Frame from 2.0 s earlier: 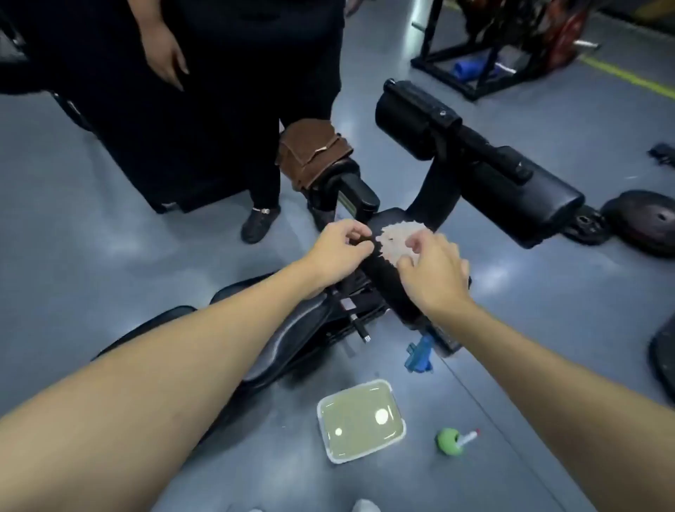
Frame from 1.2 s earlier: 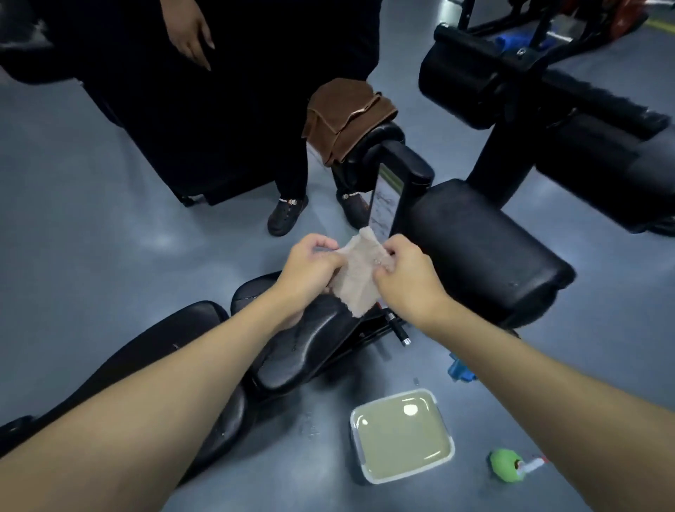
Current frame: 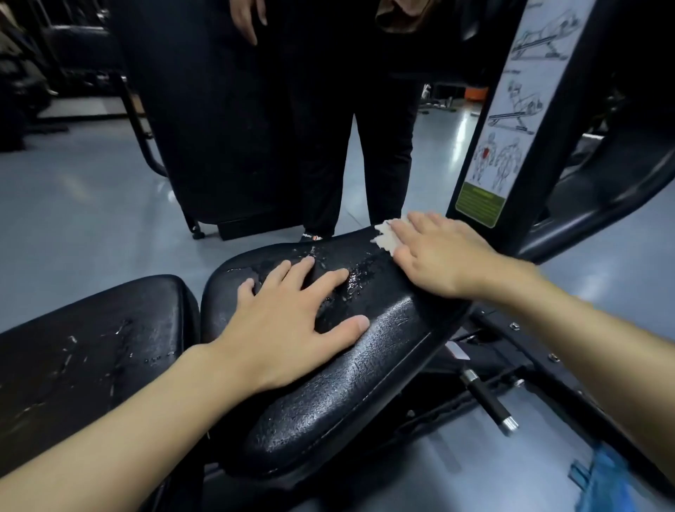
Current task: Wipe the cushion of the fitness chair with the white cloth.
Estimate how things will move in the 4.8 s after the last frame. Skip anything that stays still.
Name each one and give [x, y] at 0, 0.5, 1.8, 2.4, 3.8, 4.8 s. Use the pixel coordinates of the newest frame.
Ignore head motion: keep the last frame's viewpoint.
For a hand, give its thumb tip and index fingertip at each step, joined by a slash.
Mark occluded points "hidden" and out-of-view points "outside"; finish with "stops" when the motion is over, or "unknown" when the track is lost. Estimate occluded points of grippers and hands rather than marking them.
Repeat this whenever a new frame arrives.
small white cloth: [392, 236] [417, 267] [401, 282] [349, 237] [335, 268] [283, 246]
left hand: [362, 319]/[347, 266] [363, 318]/[345, 269] [307, 362]/[308, 297] [288, 353]/[299, 298] [260, 372]/[274, 310] [231, 384]/[244, 313]
right hand: [395, 239]/[395, 222] [412, 295]/[401, 247] [399, 317]/[388, 264] [341, 243]/[347, 238] [322, 282]/[328, 259] [280, 244]/[296, 240]

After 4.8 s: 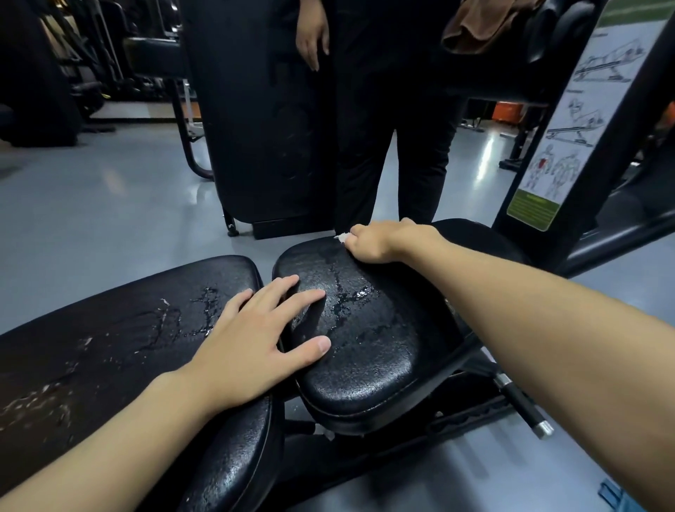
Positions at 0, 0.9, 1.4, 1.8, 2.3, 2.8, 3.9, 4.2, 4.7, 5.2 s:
small white cloth: [346, 238] [385, 305] [324, 242] [354, 284] [364, 307] [306, 247] [296, 256] [281, 264] [318, 371] [350, 332]
left hand: [324, 340]/[326, 287] [318, 349]/[314, 291] [312, 348]/[315, 285] [314, 344]/[314, 288] [301, 351]/[291, 288] [296, 348]/[289, 286] [280, 343]/[283, 296] [273, 328]/[271, 282] [266, 322]/[278, 288] [283, 322]/[290, 287]
right hand: [347, 234]/[355, 235] [382, 322]/[365, 279] [323, 238]/[332, 231] [349, 303]/[345, 273] [355, 335]/[342, 291] [305, 246]/[310, 242] [293, 262]/[290, 249] [277, 262]/[279, 260] [326, 430]/[301, 368] [384, 286]/[374, 268]

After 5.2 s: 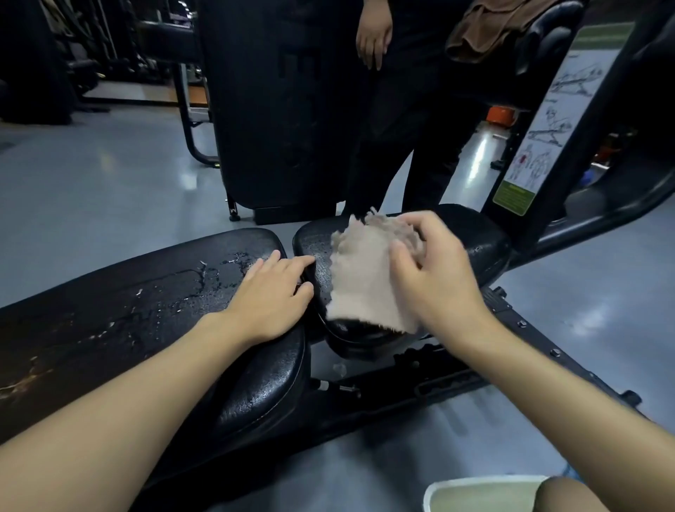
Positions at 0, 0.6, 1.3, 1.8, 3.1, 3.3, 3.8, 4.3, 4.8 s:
small white cloth: [369, 274] [375, 289] [392, 258] [330, 281] [365, 233] [426, 212] [328, 220] [322, 265] [391, 288]
left hand: [307, 277]/[311, 251] [308, 278]/[312, 253] [313, 279]/[313, 253] [297, 264]/[305, 259] [327, 283]/[306, 252] [330, 284]/[309, 251] [329, 285]/[310, 253] [293, 257]/[289, 239] [342, 262]/[356, 254]
right hand: [396, 241]/[390, 227] [388, 284]/[369, 259] [399, 251]/[400, 236] [331, 278]/[321, 257] [365, 231]/[362, 217] [432, 210]/[434, 199] [328, 219]/[331, 211] [306, 282]/[302, 270] [388, 299]/[386, 279]

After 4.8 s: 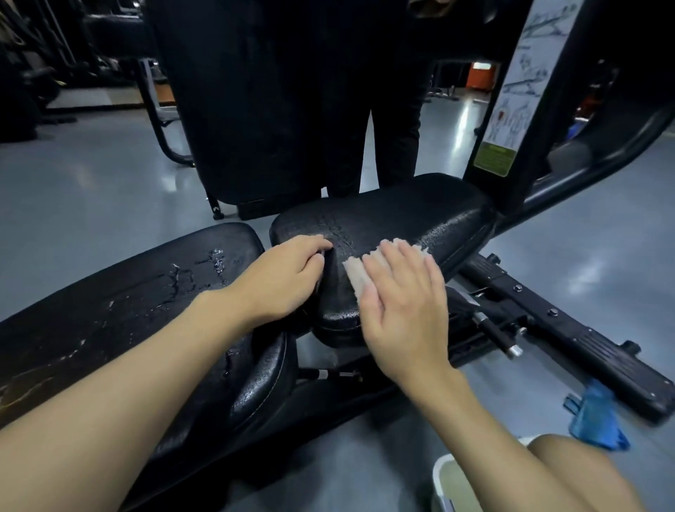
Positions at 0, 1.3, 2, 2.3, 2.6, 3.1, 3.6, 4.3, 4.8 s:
small white cloth: [373, 270] [442, 234] [473, 202] [457, 194] [462, 196] [445, 187] [403, 186] [337, 201] [307, 207]
left hand: [320, 249]/[335, 239] [373, 258]/[359, 234] [382, 263]/[369, 216] [366, 258]/[349, 211] [357, 257]/[341, 204] [346, 234]/[317, 198] [331, 236]/[305, 200] [325, 232]/[285, 207] [315, 230]/[278, 210]
right hand: [371, 282]/[368, 261] [438, 242]/[464, 213] [469, 208]/[480, 192] [456, 200]/[467, 181] [455, 202]/[470, 186] [442, 193]/[452, 189] [403, 178]/[416, 191] [322, 196]/[344, 211] [300, 199]/[318, 217]

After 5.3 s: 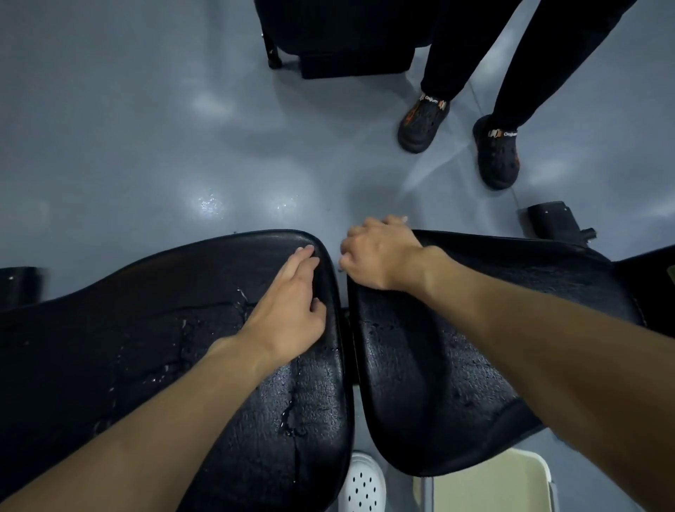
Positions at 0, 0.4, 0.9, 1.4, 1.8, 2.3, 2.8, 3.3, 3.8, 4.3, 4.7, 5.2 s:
small white cloth: [403, 220] [388, 227] [363, 282] [367, 342] [369, 399] [390, 428] [459, 417] [330, 448] [301, 327] [292, 280] [300, 497] [277, 312]
left hand: [318, 296]/[316, 251] [335, 321]/[311, 261] [337, 365]/[307, 277] [331, 412]/[312, 304] [329, 412]/[312, 327] [346, 465]/[332, 346] [349, 465]/[333, 345] [250, 415]/[266, 372] [252, 472]/[248, 366] [248, 450]/[243, 356] [249, 463]/[241, 366] [224, 477]/[218, 363]
right hand: [342, 252]/[351, 253] [336, 265]/[348, 246] [347, 340]/[363, 329] [351, 395]/[360, 375] [360, 449]/[358, 413] [411, 460]/[372, 435] [475, 450]/[461, 395] [354, 464]/[329, 435] [286, 352]/[290, 305] [273, 305]/[287, 256] outside/[279, 448] [260, 334]/[262, 288]

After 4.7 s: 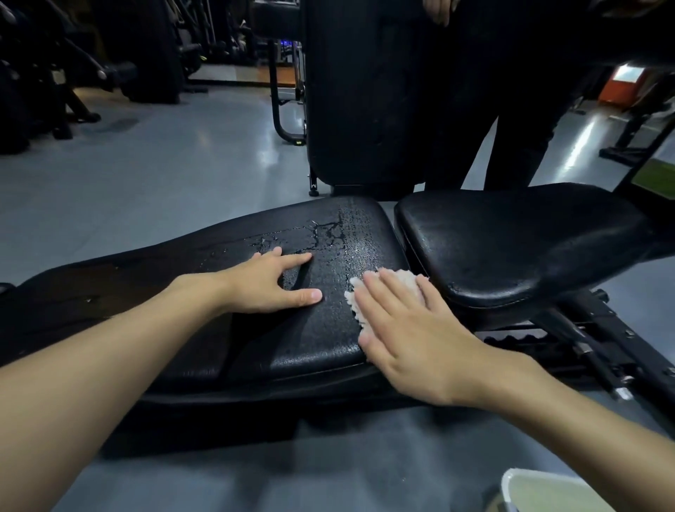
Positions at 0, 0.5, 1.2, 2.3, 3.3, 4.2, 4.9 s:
small white cloth: [380, 296] [343, 224] [333, 265] [312, 217] [341, 328] [334, 304] [318, 218]
left hand: [324, 299]/[313, 255] [300, 306]/[293, 255] [297, 305]/[288, 254] [280, 308]/[276, 256] [351, 309]/[330, 301] [337, 296]/[327, 262] [320, 211]/[312, 199]
right hand: [367, 326]/[355, 276] [330, 232]/[331, 213] [318, 277]/[314, 249] [299, 224]/[304, 208] [368, 250]/[354, 242] [346, 248]/[340, 248] [342, 245]/[335, 240]

